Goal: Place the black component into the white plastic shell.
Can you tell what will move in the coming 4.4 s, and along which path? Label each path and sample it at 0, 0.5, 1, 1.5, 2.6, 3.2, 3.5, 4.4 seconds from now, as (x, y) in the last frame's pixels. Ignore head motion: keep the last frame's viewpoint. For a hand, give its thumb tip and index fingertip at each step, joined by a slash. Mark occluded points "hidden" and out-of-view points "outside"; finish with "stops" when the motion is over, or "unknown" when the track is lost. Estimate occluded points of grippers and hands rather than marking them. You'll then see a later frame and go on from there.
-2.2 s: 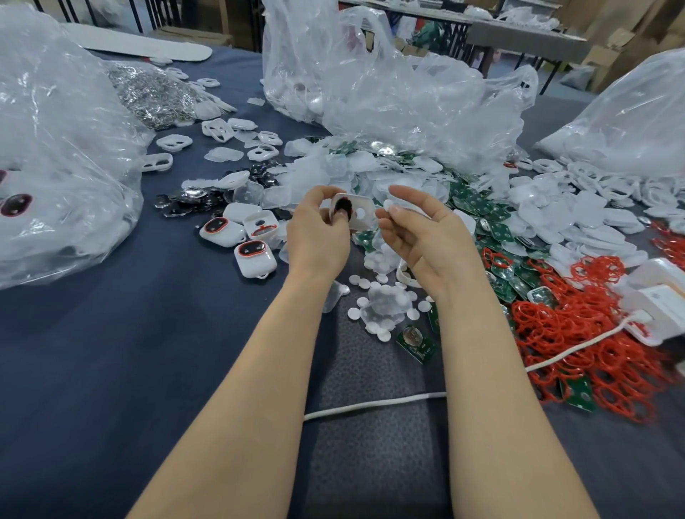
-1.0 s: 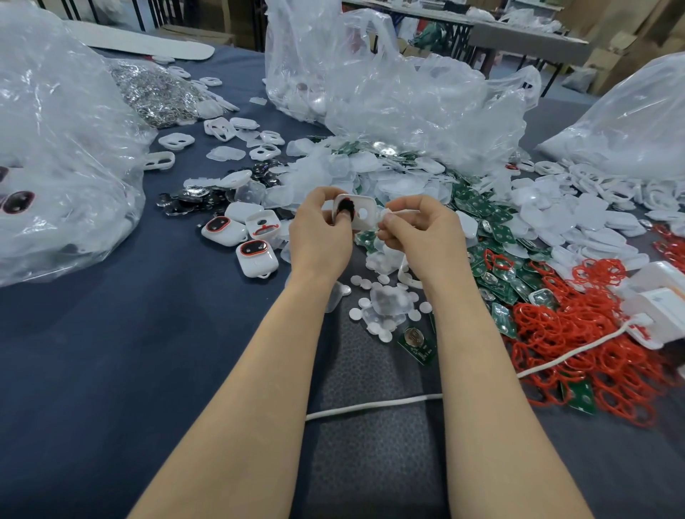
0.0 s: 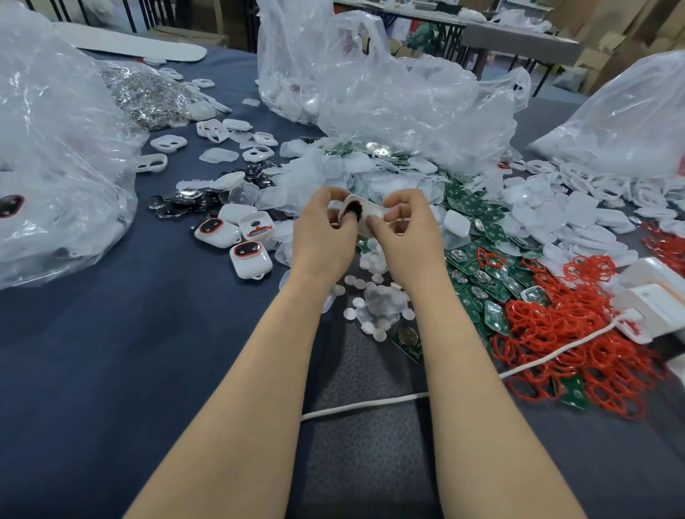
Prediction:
translucent plastic insert: hidden hidden hidden hidden hidden (420, 217) (439, 215) (365, 211)
left hand: (354, 207)/(356, 200) (370, 220)/(360, 205) (368, 222)/(363, 207) (367, 229)/(364, 208) (368, 223)/(363, 207) (344, 214)/(344, 207) (357, 226)/(348, 208) (333, 204)/(353, 208)
right hand: (369, 216)/(381, 205) (372, 219)/(377, 220) (374, 226)/(380, 232) (372, 221)/(380, 226) (370, 225)/(378, 229) (432, 222)/(422, 200) (439, 206)/(433, 200) (375, 215)/(379, 213)

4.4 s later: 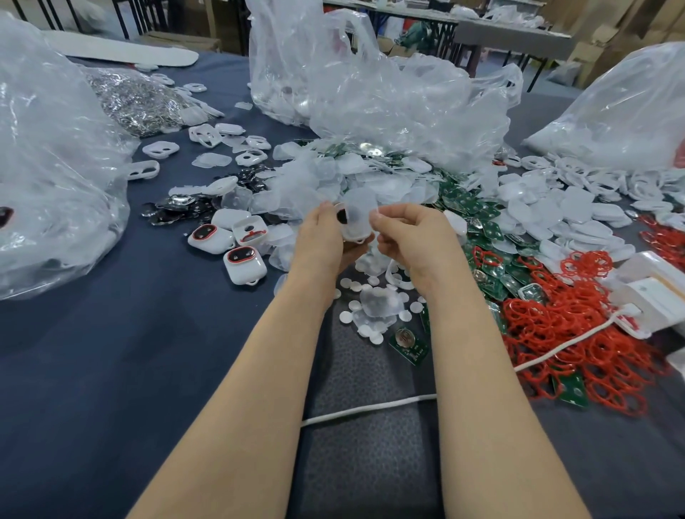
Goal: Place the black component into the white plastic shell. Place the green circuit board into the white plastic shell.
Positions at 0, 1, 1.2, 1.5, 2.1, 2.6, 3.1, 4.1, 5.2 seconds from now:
white plastic shell with black oval insert: (351, 223) (347, 218) (343, 219) (346, 221) (359, 228) (362, 230) (369, 239) (360, 233) (359, 232)
translucent plastic insert: (359, 213) (347, 215) (342, 215) (345, 219) (359, 226) (362, 229) (366, 240) (360, 231) (359, 230)
green circuit board with coin battery: hidden hidden hidden hidden hidden (434, 232) (374, 225) hidden hidden
green circuit board with coin battery: (408, 344) (408, 344) (408, 344) (408, 344) (408, 344) (408, 344) (408, 344) (413, 348) (397, 212)
left hand: (326, 206)/(346, 210) (355, 219)/(343, 204) (350, 218)/(338, 205) (351, 224)/(341, 208) (363, 231)/(355, 212) (339, 211)/(356, 216) (346, 206)/(372, 220) (363, 229)/(357, 214) (365, 221)/(356, 213)
right hand: (368, 216)/(372, 215) (364, 212)/(368, 220) (361, 212)/(362, 219) (358, 220)/(364, 224) (436, 254)/(434, 246) (426, 224)/(426, 211) (375, 210)/(372, 207) (388, 336)/(405, 320) (398, 212)/(397, 197)

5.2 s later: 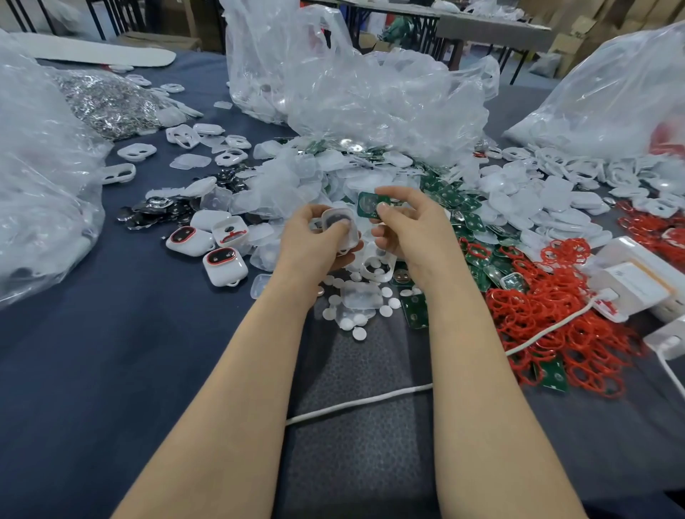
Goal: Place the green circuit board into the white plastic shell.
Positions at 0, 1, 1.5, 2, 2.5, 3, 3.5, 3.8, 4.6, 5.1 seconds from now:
white plastic shell with black oval insert: (340, 229) (352, 238) (352, 239) (352, 238) (352, 236) (352, 230) (361, 218) (431, 196) (474, 183) (457, 177)
green circuit board with coin battery: (376, 207) (351, 234) (350, 235) (351, 235) (350, 233) (351, 228) (361, 215) (434, 192) (481, 179) (464, 173)
left hand: (346, 217)/(336, 209) (327, 206)/(355, 219) (326, 204)/(354, 219) (326, 203)/(356, 220) (331, 205)/(354, 216) (353, 221)/(353, 208) (366, 217)/(363, 198) (432, 199)/(430, 180) (476, 180)/(473, 170) (456, 175)/(455, 163)
right hand: (378, 207)/(376, 192) (354, 217)/(344, 216) (356, 219)/(347, 215) (355, 217)/(351, 212) (354, 218)/(352, 209) (356, 213)/(362, 212) (366, 203)/(370, 202) (491, 184)/(476, 184) (507, 198)/(497, 205) (523, 196)/(515, 188)

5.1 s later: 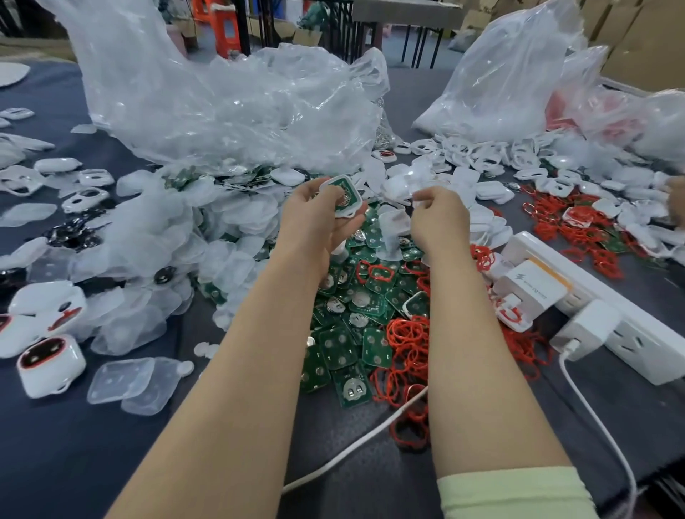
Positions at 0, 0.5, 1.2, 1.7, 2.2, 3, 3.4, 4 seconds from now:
white plastic shell with black oval insert: (341, 197) (342, 205) (276, 227) (209, 265) (219, 269) (219, 270) (208, 265) (213, 270)
green circuit board with coin battery: (342, 195) (342, 203) (276, 225) (209, 264) (219, 268) (217, 269) (206, 263) (212, 269)
white plastic back cover: hidden (421, 202) (307, 198) (238, 237) (235, 236) (261, 229) (257, 235) (220, 248)
left hand: (341, 195)/(336, 182) (340, 203)/(337, 190) (266, 220)/(268, 211) (193, 258)/(201, 243) (202, 265)/(210, 249) (200, 261)/(209, 248) (209, 259)/(197, 247) (194, 258)/(203, 248)
right hand: (421, 203)/(414, 193) (418, 200)/(420, 192) (314, 199)/(313, 188) (252, 235)/(250, 220) (251, 235)/(250, 227) (266, 234)/(260, 207) (264, 236)/(270, 225) (230, 242)/(236, 241)

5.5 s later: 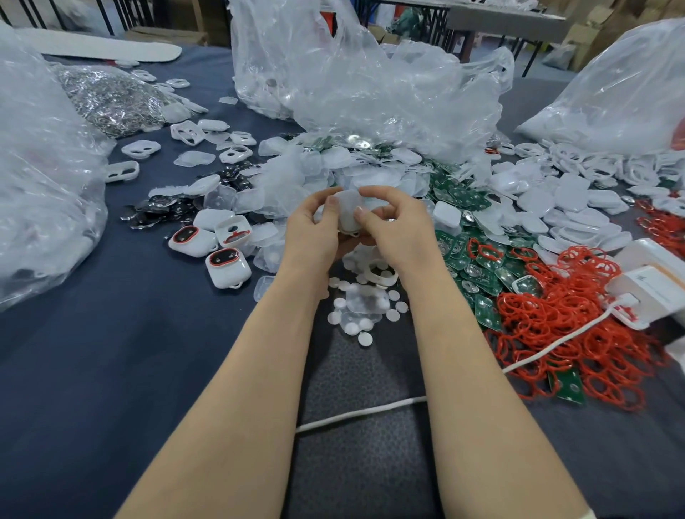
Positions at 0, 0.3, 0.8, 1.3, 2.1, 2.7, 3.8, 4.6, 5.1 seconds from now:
white plastic shell with black oval insert: (349, 216) (348, 217) (350, 214) (352, 206) (354, 199) (363, 210) (346, 201) (357, 205) (323, 188)
white plastic back cover: (348, 210) (347, 212) (350, 210) (351, 201) (354, 195) (363, 207) (335, 191) (353, 191) (315, 172)
left hand: (332, 198)/(343, 191) (333, 201)/(342, 193) (350, 214)/(343, 192) (359, 214)/(349, 184) (356, 208)/(351, 201) (364, 215)/(359, 208) (341, 197)/(350, 201) (345, 206)/(360, 211) (305, 184)/(323, 183)
right hand: (355, 208)/(355, 189) (354, 210)/(351, 186) (360, 211)/(355, 186) (362, 207)/(351, 207) (360, 206)/(350, 199) (375, 193)/(360, 192) (363, 207)/(346, 184) (357, 203)/(350, 217) (324, 172)/(322, 176)

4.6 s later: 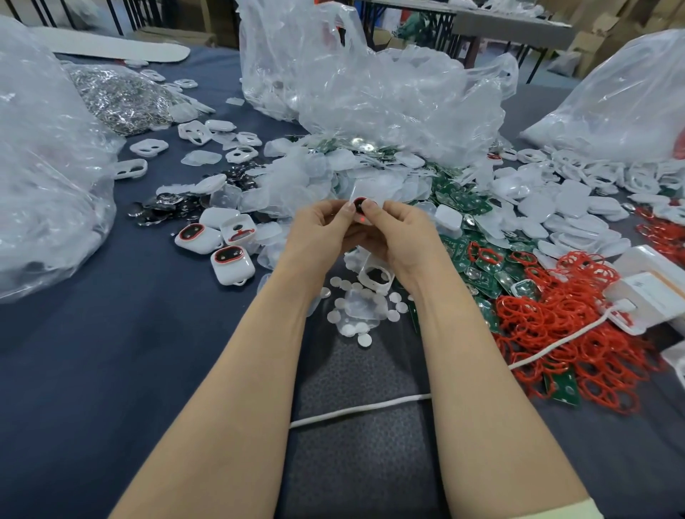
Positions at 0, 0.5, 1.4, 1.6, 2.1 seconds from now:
white plastic shell with black oval insert: (362, 207) (329, 189) (171, 196) (157, 182) hidden
white plastic back cover: (358, 193) (322, 173) hidden hidden hidden
left hand: (350, 207)/(365, 212) (311, 185)/(329, 184) (157, 193)/(176, 201) (144, 179)/(159, 187) (120, 137)/(140, 146)
right hand: (361, 204)/(354, 218) (330, 173)/(328, 177) (166, 185)/(162, 200) (149, 173)/(156, 190) (154, 166)/(162, 172)

